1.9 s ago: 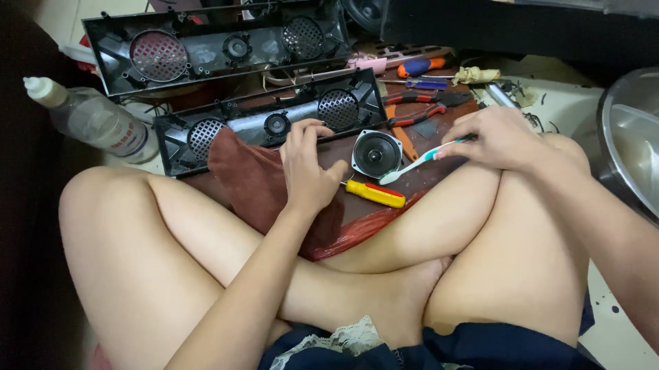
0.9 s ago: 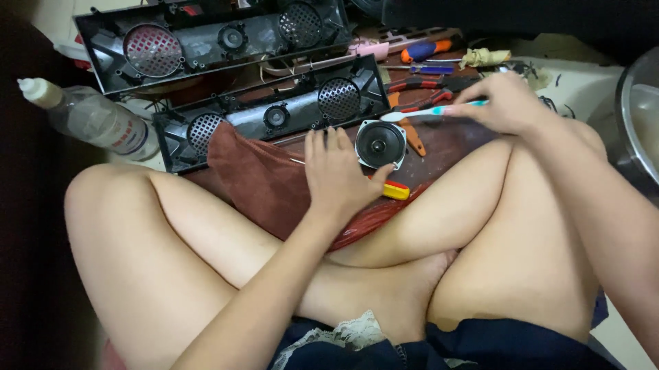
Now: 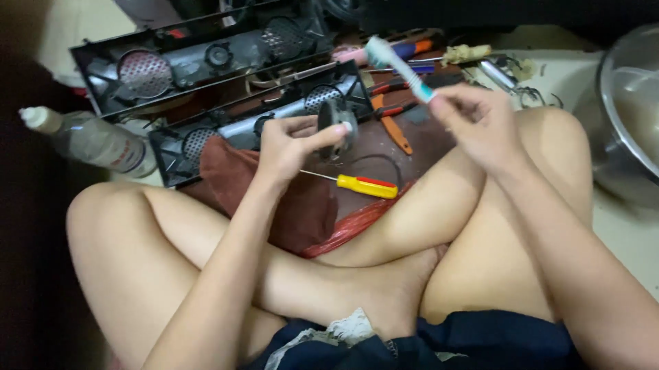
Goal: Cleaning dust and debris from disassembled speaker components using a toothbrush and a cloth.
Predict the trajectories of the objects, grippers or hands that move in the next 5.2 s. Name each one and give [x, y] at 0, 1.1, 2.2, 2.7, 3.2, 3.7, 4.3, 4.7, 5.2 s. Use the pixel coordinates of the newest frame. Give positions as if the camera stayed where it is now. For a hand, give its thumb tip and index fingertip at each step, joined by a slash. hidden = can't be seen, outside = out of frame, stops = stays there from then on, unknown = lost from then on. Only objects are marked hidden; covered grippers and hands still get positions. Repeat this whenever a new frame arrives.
white and teal toothbrush: [416, 84] [351, 151] [351, 146] [351, 140] [339, 145] [364, 133] [363, 140] [351, 152] [372, 115]
small round speaker driver: [337, 128] [290, 132] [291, 132] [300, 135] [300, 131] [301, 130] [307, 139] [305, 133] [279, 124]
left hand: [342, 132]/[319, 124] [278, 123]/[289, 128] [257, 115]/[293, 127] [265, 117]/[299, 128] [262, 113]/[303, 126] [290, 136]/[287, 122] [298, 144]/[305, 125] [323, 150]/[284, 117] [272, 126]/[270, 117]
right hand: [429, 104]/[425, 98] [374, 148]/[366, 151] [374, 148]/[364, 146] [371, 145]/[364, 141] [365, 150]/[357, 149] [384, 138]/[375, 139] [383, 144]/[373, 143] [372, 155]/[366, 167] [393, 126]/[380, 136]

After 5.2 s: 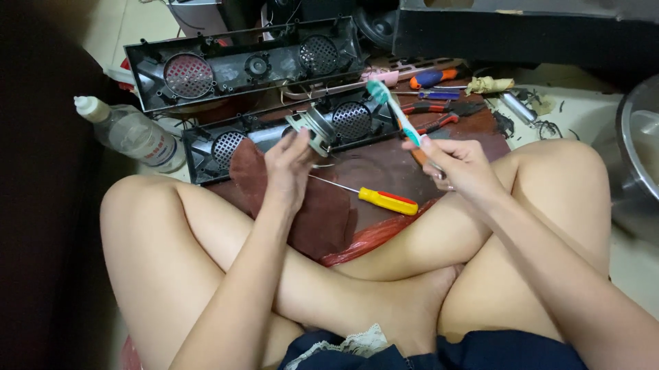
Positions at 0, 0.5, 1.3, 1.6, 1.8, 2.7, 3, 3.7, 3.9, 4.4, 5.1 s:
white and teal toothbrush: [408, 127] [388, 150] outside [630, 136] stops
small round speaker driver: [313, 131] [323, 133] [322, 139] [270, 121] [229, 131] [324, 152] [379, 126] [414, 80] [410, 79] [365, 137] [335, 147]
brown cloth: [307, 208] [307, 208] [307, 208] [307, 208] [294, 202] [326, 213] [338, 179] [365, 135] [361, 137] [313, 166] [296, 173]
yellow and red screwdriver: [379, 199] [379, 199] [379, 199] [379, 199] [322, 176] hidden hidden [395, 205] stops
left hand: [307, 131]/[303, 123] [295, 124]/[322, 117] [295, 132]/[322, 127] [246, 115]/[261, 126] [209, 131]/[216, 140] [294, 122]/[294, 145] [270, 149]/[285, 162] [345, 227]/[343, 242] [347, 191]/[358, 198] [320, 156]/[330, 162] [296, 155]/[303, 158]
right hand: [422, 141]/[408, 150] [406, 163]/[399, 152] outside [448, 103]/[437, 102] [310, 185]/[317, 170] [356, 130]/[335, 131] [376, 115]/[348, 122] [400, 77]/[368, 96] [401, 81]/[371, 101] [374, 101]/[365, 126] [288, 162]/[296, 123]

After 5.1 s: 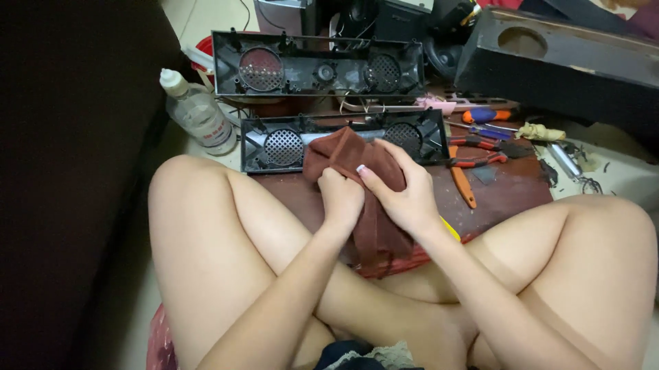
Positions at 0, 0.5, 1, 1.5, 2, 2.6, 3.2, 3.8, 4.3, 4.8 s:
small round speaker driver: [390, 167] [369, 169] [383, 175] [400, 167] [392, 178] [365, 165] [383, 168] [394, 169] [393, 174] [369, 164]
brown cloth: [360, 185] [414, 185] [395, 202] [386, 180] [409, 206] [385, 207] [406, 189] [416, 183] [415, 200] [427, 187]
left hand: [354, 167]/[359, 172] [330, 157]/[334, 156] [361, 158]/[356, 164] [370, 168]/[371, 182] [387, 170]/[366, 160] [351, 161]/[356, 166] [366, 158]/[361, 157] [370, 170]/[367, 169] [373, 146]/[373, 149] [364, 141]/[369, 152]
right hand: [358, 173]/[372, 139] [447, 141]/[431, 147] [400, 140]/[399, 159] [422, 130]/[397, 143] [390, 140]/[410, 158] [396, 157]/[401, 156] [403, 143]/[407, 146] [392, 130]/[406, 132] [400, 189]/[399, 158] [463, 150]/[432, 150]

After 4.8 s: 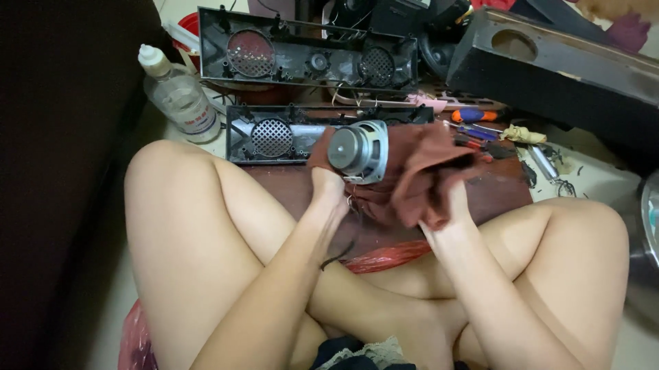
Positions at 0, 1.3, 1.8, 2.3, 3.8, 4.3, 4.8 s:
small round speaker driver: [356, 151] [406, 154] [367, 159] [350, 163] [340, 168] [357, 161] [342, 165]
brown cloth: [414, 177] [416, 164] [396, 164] [453, 132] [366, 193] [396, 171] [367, 187]
left hand: [353, 127]/[357, 139] [343, 145]/[337, 134] [384, 138]/[374, 144] [305, 127]/[350, 139] [348, 139]/[359, 142] [344, 132]/[357, 135] [345, 136]/[364, 146]
right hand: [452, 141]/[421, 140] [415, 110]/[431, 133] [394, 114]/[406, 130] [528, 79]/[482, 92] [346, 169]/[364, 154] [431, 121]/[412, 136] [335, 169]/[361, 131]

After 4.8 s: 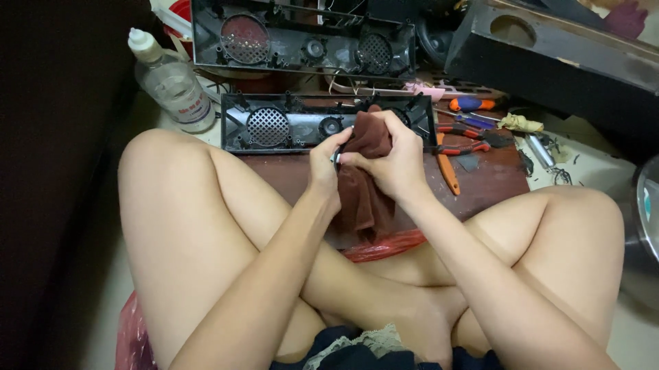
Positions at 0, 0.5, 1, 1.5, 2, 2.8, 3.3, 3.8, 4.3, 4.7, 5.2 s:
small round speaker driver: [338, 157] [353, 158] [353, 147] [338, 176] [304, 204] stops
brown cloth: [364, 180] [419, 162] [445, 173] [439, 160] [483, 68] outside outside [473, 2] [380, 80] [390, 49] outside
left hand: [341, 127]/[361, 136] [336, 129]/[348, 128] [340, 113]/[354, 117] [358, 144]/[336, 128] outside outside outside outside outside outside outside
right hand: [331, 162]/[357, 121] [445, 128]/[446, 139] [496, 142]/[483, 148] [511, 127]/[487, 126] [562, 61]/[550, 39] outside outside outside [440, 59]/[450, 2] [494, 36]/[491, 38] outside

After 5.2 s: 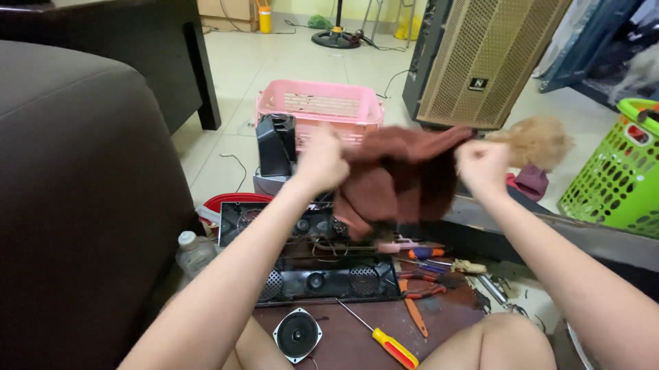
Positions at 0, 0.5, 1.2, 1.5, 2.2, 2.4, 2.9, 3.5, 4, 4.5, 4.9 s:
brown cloth: [396, 177] [371, 226] [372, 178] [338, 203] [333, 175] [339, 173] [351, 216] [368, 201] [373, 209] [374, 192] [355, 237]
left hand: [345, 166]/[357, 153] [353, 182]/[341, 177] [323, 157]/[340, 168] [328, 181]/[341, 181] [320, 165]/[337, 167] [321, 158]/[344, 168] [339, 188]/[330, 195] [329, 174]/[318, 183] [355, 214]/[333, 211] [310, 167]/[309, 172] [322, 218]/[330, 223]
right hand: [466, 153]/[456, 164] [432, 183]/[429, 186] [424, 162]/[424, 155] [344, 225]/[340, 190] [344, 193]/[346, 171] [320, 194]/[331, 181] [427, 179]/[417, 173] [434, 181]/[421, 172] [430, 182]/[423, 171] [458, 162]/[439, 156] [390, 218]/[373, 217]

